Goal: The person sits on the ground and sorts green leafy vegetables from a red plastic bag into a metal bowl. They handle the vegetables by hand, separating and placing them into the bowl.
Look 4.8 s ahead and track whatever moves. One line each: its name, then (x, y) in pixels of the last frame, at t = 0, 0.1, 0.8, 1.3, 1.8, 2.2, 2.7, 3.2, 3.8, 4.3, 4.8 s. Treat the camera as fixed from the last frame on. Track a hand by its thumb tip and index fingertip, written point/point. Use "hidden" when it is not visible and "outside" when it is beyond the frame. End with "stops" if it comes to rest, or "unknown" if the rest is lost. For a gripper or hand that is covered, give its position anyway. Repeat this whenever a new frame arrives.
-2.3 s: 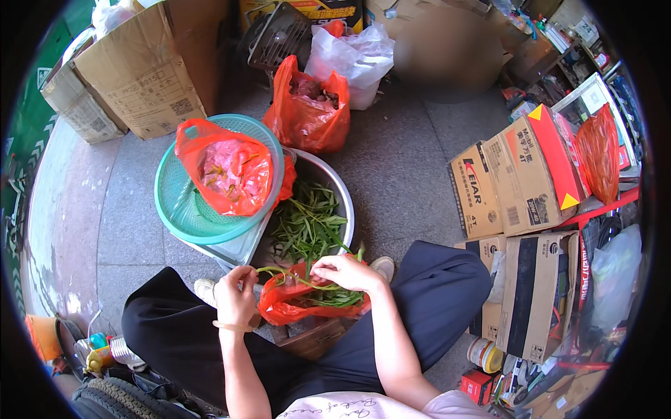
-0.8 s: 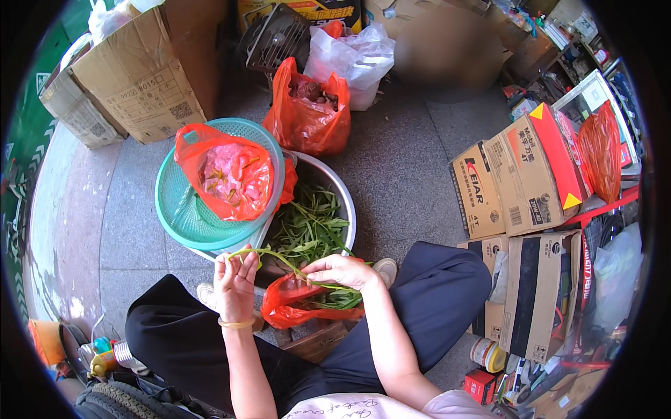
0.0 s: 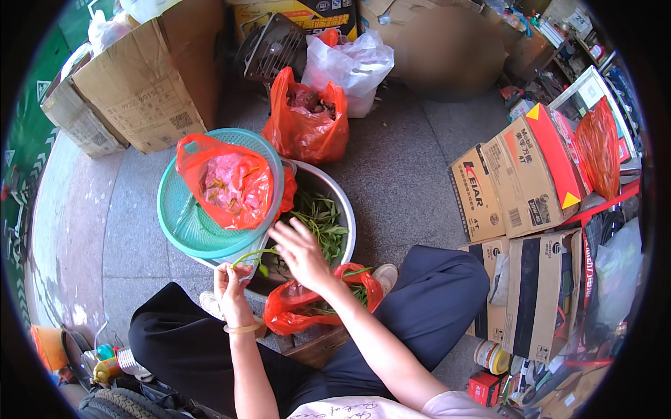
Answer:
red plastic bag of greens: (315, 303) (315, 303) (315, 303) (315, 303) (315, 303) (315, 303) (322, 298) (322, 297) (328, 298) stops
long leafy green stem: (257, 253) (255, 255) (254, 270) (279, 255) hidden hidden hidden hidden hidden hidden hidden
left hand: (229, 267)/(233, 268) (230, 267)/(234, 267) (250, 270)/(248, 270) (253, 271)/(251, 269) (260, 272)/(259, 273) (217, 193)/(208, 186) (314, 315)/(315, 311) (302, 309)/(302, 306) (294, 255)/(292, 239) (290, 254)/(287, 249) (282, 252)/(283, 244)
right hand: (278, 248)/(272, 233) (270, 257)/(266, 248) (261, 264)/(252, 253) (293, 245)/(288, 246) (314, 226)/(327, 205) (331, 301)/(331, 299) (330, 310)/(331, 308) (344, 298)/(346, 292) (344, 307)/(344, 307) (337, 303)/(339, 304) (337, 306)/(337, 307)

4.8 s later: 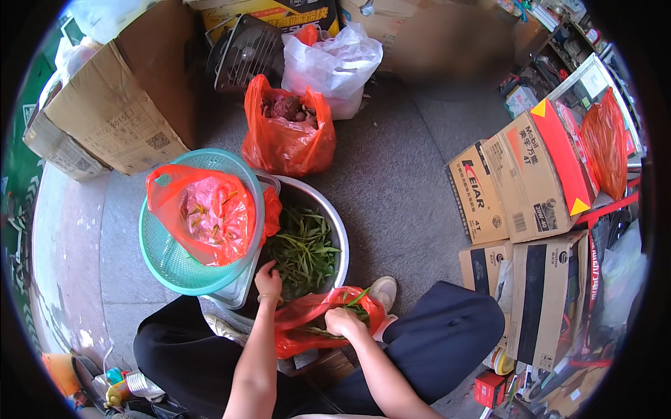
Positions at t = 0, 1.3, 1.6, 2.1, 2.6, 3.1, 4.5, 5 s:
red plastic bag of greens: (325, 319) (317, 328) (317, 328) (319, 325) (324, 323) (325, 323) (309, 334) (309, 334)
small leafy green sprig: (279, 269) (276, 282) (310, 279) hidden hidden hidden hidden hidden
left hand: (274, 270)/(275, 262) (270, 288)/(263, 282) (249, 285)/(240, 283) (205, 233)/(200, 225) (315, 332)/(314, 327) (323, 332)/(322, 331) (277, 304)/(273, 297) (253, 306)/(254, 304)
right hand: (334, 325)/(334, 324) (283, 285)/(279, 284) (295, 278)/(293, 274) (313, 308)/(319, 310) (329, 314)/(322, 313) (339, 318)/(340, 319) (297, 299)/(297, 294) (304, 283)/(303, 282)

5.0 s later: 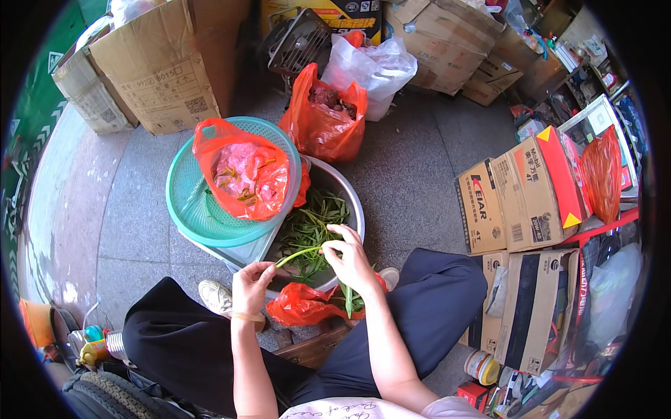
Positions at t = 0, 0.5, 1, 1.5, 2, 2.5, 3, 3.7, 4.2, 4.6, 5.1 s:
long leafy green stem: (306, 251) (290, 255) (291, 254) hidden hidden hidden hidden hidden hidden hidden hidden
long leafy green stem: hidden hidden hidden hidden hidden hidden (329, 312) (335, 264) (319, 256) (312, 260) (301, 247)
left hand: (273, 268)/(273, 266) (276, 265)/(277, 266) (263, 257)/(257, 246) (261, 245)/(258, 241) (318, 275)/(318, 273) (306, 312)/(305, 304) (300, 311)/(300, 307) (300, 280)/(301, 282) (282, 264)/(287, 272) (283, 262)/(287, 271) (279, 257)/(283, 265)
right hand: (327, 250)/(325, 250) (294, 257)/(292, 251) (299, 258)/(297, 252) (315, 238)/(321, 217) (329, 301)/(330, 301) (333, 301)/(334, 296) (349, 314)/(348, 308) (365, 256)/(362, 262) (344, 253)/(337, 250) (329, 261)/(325, 259) (323, 230)/(321, 230)

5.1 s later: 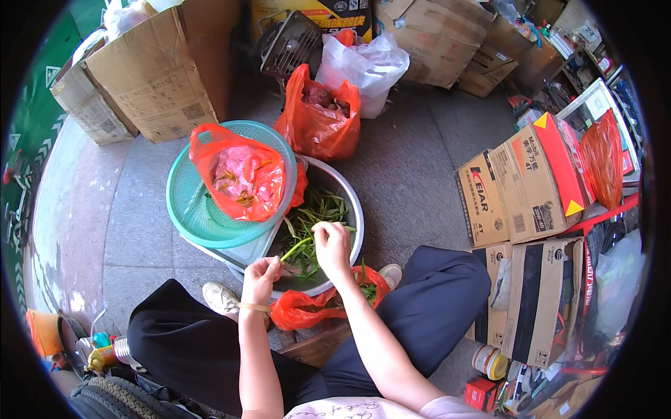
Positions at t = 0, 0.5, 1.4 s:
long leafy green stem: (298, 246) (280, 259) hidden
left hand: (276, 257)/(281, 265) (273, 257)/(278, 261) (316, 293)/(318, 291)
right hand: (319, 228)/(317, 228) (286, 260)/(284, 255) (321, 313)/(321, 311)

